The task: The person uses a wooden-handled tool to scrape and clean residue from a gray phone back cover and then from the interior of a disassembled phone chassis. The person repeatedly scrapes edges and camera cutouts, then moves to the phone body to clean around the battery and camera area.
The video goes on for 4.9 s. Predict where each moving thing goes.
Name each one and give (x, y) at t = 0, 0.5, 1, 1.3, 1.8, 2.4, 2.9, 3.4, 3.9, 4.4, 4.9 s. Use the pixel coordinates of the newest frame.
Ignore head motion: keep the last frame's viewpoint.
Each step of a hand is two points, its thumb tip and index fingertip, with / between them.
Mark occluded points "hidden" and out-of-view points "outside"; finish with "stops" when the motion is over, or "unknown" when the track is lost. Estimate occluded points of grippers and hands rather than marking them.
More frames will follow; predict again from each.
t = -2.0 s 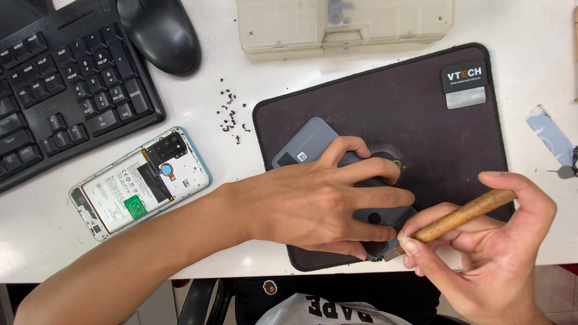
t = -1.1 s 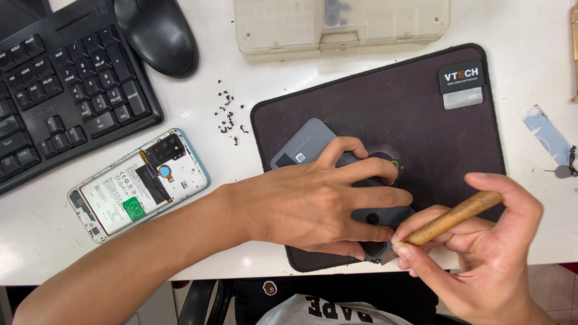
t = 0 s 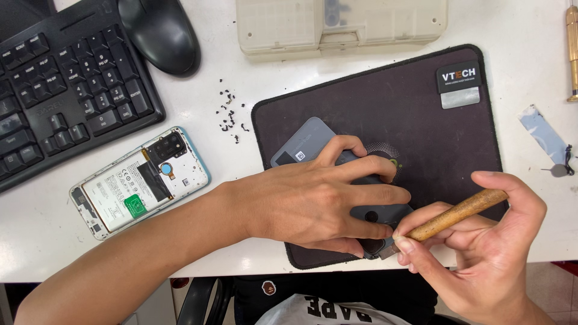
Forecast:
wooden-handled scraper tool: (446, 219) (447, 222) (442, 224) (445, 222) (438, 223) (480, 227) (513, 214) (479, 205) (471, 206) (475, 206) (475, 205)
gray phone back cover: (341, 188) (342, 187) (343, 188) (343, 187) (341, 188) (346, 177) stops
left hand: (360, 266)/(384, 246) (362, 265)/(384, 245) (362, 267)/(389, 247) (362, 266)/(390, 245) (360, 265)/(385, 246) (372, 252)/(393, 223) (382, 243)/(399, 212) (378, 246)/(397, 213) (376, 249)/(397, 217) stops
right hand: (412, 237)/(469, 177) (411, 239)/(471, 181) (409, 243)/(468, 186) (409, 241)/(471, 181) (404, 243)/(461, 183) (443, 240)/(546, 168) (467, 218)/outside (435, 216)/(535, 154) (428, 216)/(512, 155) stops

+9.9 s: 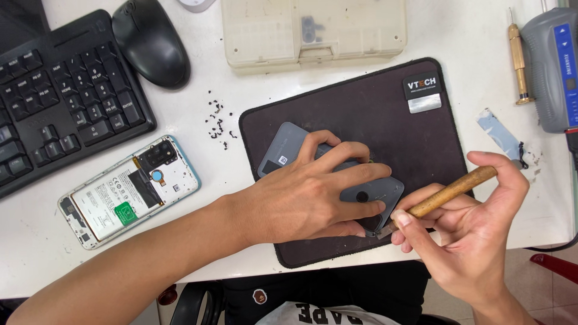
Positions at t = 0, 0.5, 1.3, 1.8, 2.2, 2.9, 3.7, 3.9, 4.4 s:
wooden-handled scraper tool: (439, 199) (434, 195) (437, 196) (435, 201) (433, 200) (428, 197) (435, 196) (432, 195) (427, 196)

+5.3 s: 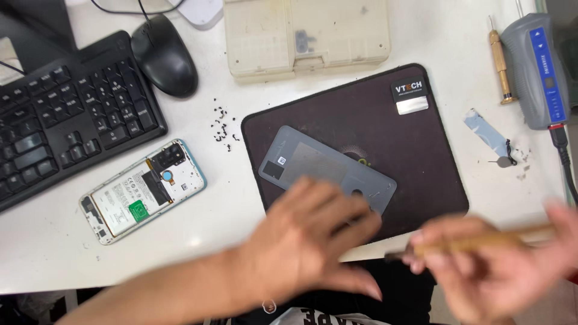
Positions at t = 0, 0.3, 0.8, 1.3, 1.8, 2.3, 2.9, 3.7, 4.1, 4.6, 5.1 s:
wooden-handled scraper tool: (474, 242) (455, 321) (473, 242) (478, 229) (504, 204) (486, 195) (476, 195) (500, 200) (493, 201) (466, 191) (408, 161)
gray phone back cover: (327, 177) (327, 177) (327, 177) (327, 177) (351, 195) (357, 192) (342, 199) (329, 219) (368, 210) (371, 196) (369, 187)
left hand: (363, 292)/(360, 227) outside/(364, 312) (204, 156)/(205, 129) (238, 177)/(243, 129) (354, 237)/(371, 172) (301, 170)/(305, 136) (325, 260)/(315, 204) (321, 316)/(339, 242) (434, 240)/(394, 205) (325, 234)/(314, 197) (320, 227)/(309, 198)
right hand: (442, 250)/(543, 211) (407, 303)/(440, 278) (440, 240)/(531, 200) (442, 225)/(492, 187) (463, 201)/(577, 158) (454, 199)/(456, 186) (454, 194)/(452, 190) (458, 195)/(569, 157) (467, 197)/(465, 195) (426, 194)/(434, 178) (375, 171)/(445, 116)

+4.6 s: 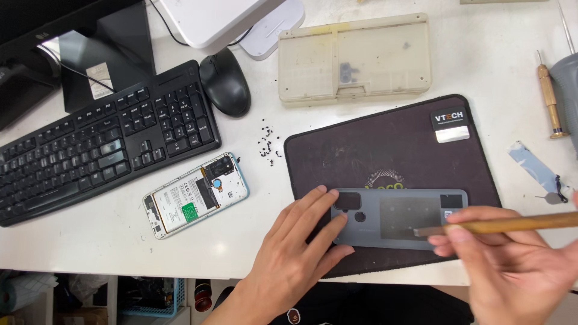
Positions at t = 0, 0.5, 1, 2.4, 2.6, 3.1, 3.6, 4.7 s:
wooden-handled scraper tool: (501, 225) (438, 189) (425, 187) (431, 187) (427, 187) (430, 186) (457, 194) (456, 196)
gray phone back cover: (400, 218) (398, 210) (397, 211) (397, 212) (396, 212) (396, 211) (389, 207) (394, 217)
left hand: (352, 250)/(344, 213) (348, 243)/(340, 214) (347, 241)/(340, 215) (346, 243)/(339, 215) (347, 242)/(340, 215) (346, 244)/(339, 216) (330, 225)/(344, 198) (343, 216)/(338, 214)
right hand: (458, 224)/(467, 209) (405, 195)/(478, 149) (392, 196)/(456, 150) (401, 193)/(468, 147) (398, 195)/(463, 146) (400, 192)/(467, 145) (418, 193)/(510, 153) (420, 196)/(503, 157)

